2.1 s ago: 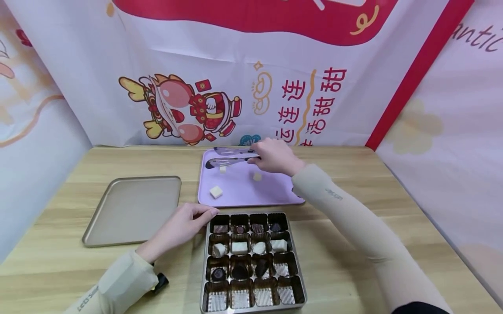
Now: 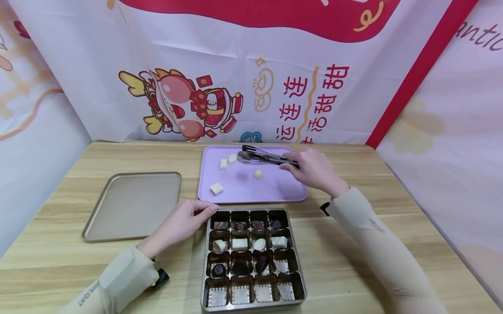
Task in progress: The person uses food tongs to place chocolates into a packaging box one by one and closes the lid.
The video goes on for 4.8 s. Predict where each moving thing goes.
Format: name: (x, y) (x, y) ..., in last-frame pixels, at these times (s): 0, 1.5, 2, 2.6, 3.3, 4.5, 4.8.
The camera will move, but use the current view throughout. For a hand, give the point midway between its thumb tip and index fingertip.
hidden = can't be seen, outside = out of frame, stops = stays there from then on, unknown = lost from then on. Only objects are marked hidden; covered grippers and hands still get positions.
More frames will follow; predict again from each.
metal food tongs: (268, 158) (317, 230) (320, 239) (315, 200) (242, 184) (249, 172) (249, 174)
dark chocolate: (244, 156) (275, 246) (281, 258) (282, 265) stops
square white chocolate: (216, 188) (216, 188) (216, 188) (216, 188) (216, 188) (224, 175) (222, 181)
right hand: (276, 165) (327, 229) (330, 236) (321, 203) (251, 186) (255, 179) (256, 181)

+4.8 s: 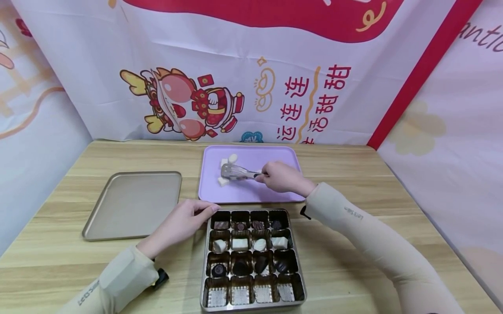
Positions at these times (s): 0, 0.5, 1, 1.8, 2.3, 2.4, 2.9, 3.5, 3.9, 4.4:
metal food tongs: (250, 174) (245, 180) (248, 176) (260, 185) (259, 188) (260, 188) (258, 188) (268, 189) (261, 240) (251, 274)
square white chocolate: (223, 181) (223, 181) (222, 179) (232, 197) (232, 197) (232, 197) (232, 195) (237, 190) (223, 246) (216, 288)
right hand: (257, 182) (254, 186) (256, 184) (271, 192) (270, 196) (270, 195) (268, 193) (279, 196) (279, 239) (268, 265)

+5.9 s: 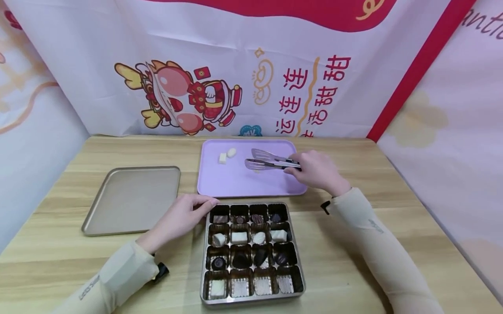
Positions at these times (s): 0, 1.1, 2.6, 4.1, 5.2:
metal food tongs: (275, 162) (278, 171) (266, 256) (238, 160) (262, 159)
round white chocolate: (257, 167) (246, 174) (239, 283) (240, 288) (240, 288)
rectangular white chocolate: (222, 158) (222, 158) (222, 158) (222, 158) (233, 155)
right hand: (284, 170) (287, 173) (274, 244) (243, 168) (269, 169)

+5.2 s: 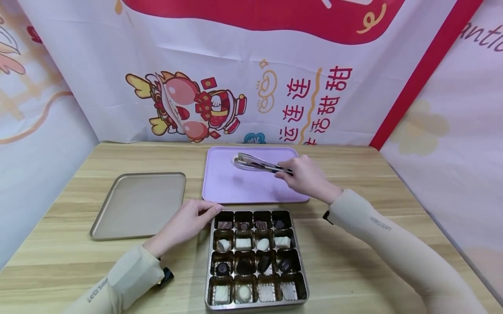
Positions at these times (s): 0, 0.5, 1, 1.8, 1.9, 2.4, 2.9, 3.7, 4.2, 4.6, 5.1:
metal food tongs: (266, 166) (286, 189) (306, 236) (306, 267) (306, 267) (306, 232) (276, 171) (254, 161) (252, 159) (245, 159) (262, 156)
rectangular white chocolate: (238, 161) (252, 185) (265, 243) (268, 284) stops
right hand: (273, 175) (293, 196) (318, 235) (319, 264) (318, 264) (310, 231) (284, 178) (260, 170) (256, 170) (248, 167) (271, 168)

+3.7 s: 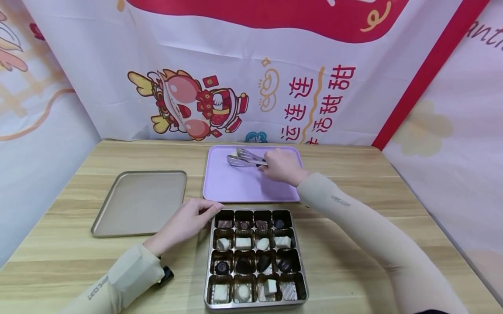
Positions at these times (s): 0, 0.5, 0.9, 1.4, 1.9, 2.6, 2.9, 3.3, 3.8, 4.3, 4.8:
metal food tongs: (255, 160) (253, 159) (246, 158) (263, 155) (289, 174) (317, 217) (323, 234) (332, 251) (331, 264) (330, 248) (320, 199)
oval white chocolate: (236, 155) (234, 155) (228, 154) (240, 150) (255, 165) (269, 227) (277, 246) (287, 270) (289, 285) (289, 291) (289, 291)
right hand: (261, 170) (258, 169) (249, 167) (272, 167) (298, 184) (326, 220) (333, 236) (343, 249) (343, 264) (337, 248) (325, 205)

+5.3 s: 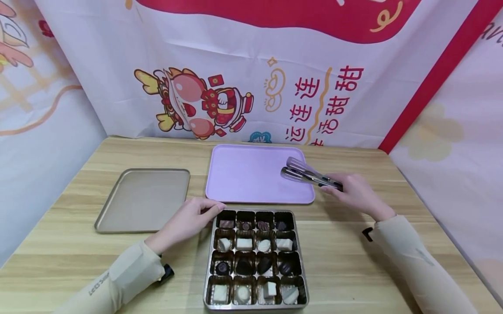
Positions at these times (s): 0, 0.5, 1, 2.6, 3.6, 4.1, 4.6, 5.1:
metal food tongs: (313, 176) (313, 178) (325, 181) stops
square metal box lid: (145, 201) (145, 201) (145, 201) (144, 200) (223, 183) (254, 199) (261, 202) (264, 192)
left hand: (221, 206) (221, 206) (221, 206) (107, 195) (180, 172) (210, 177) (219, 196) (211, 186)
right hand: (319, 187) (318, 183) (324, 172) (299, 182) (289, 168) (282, 183) (284, 182) (300, 170)

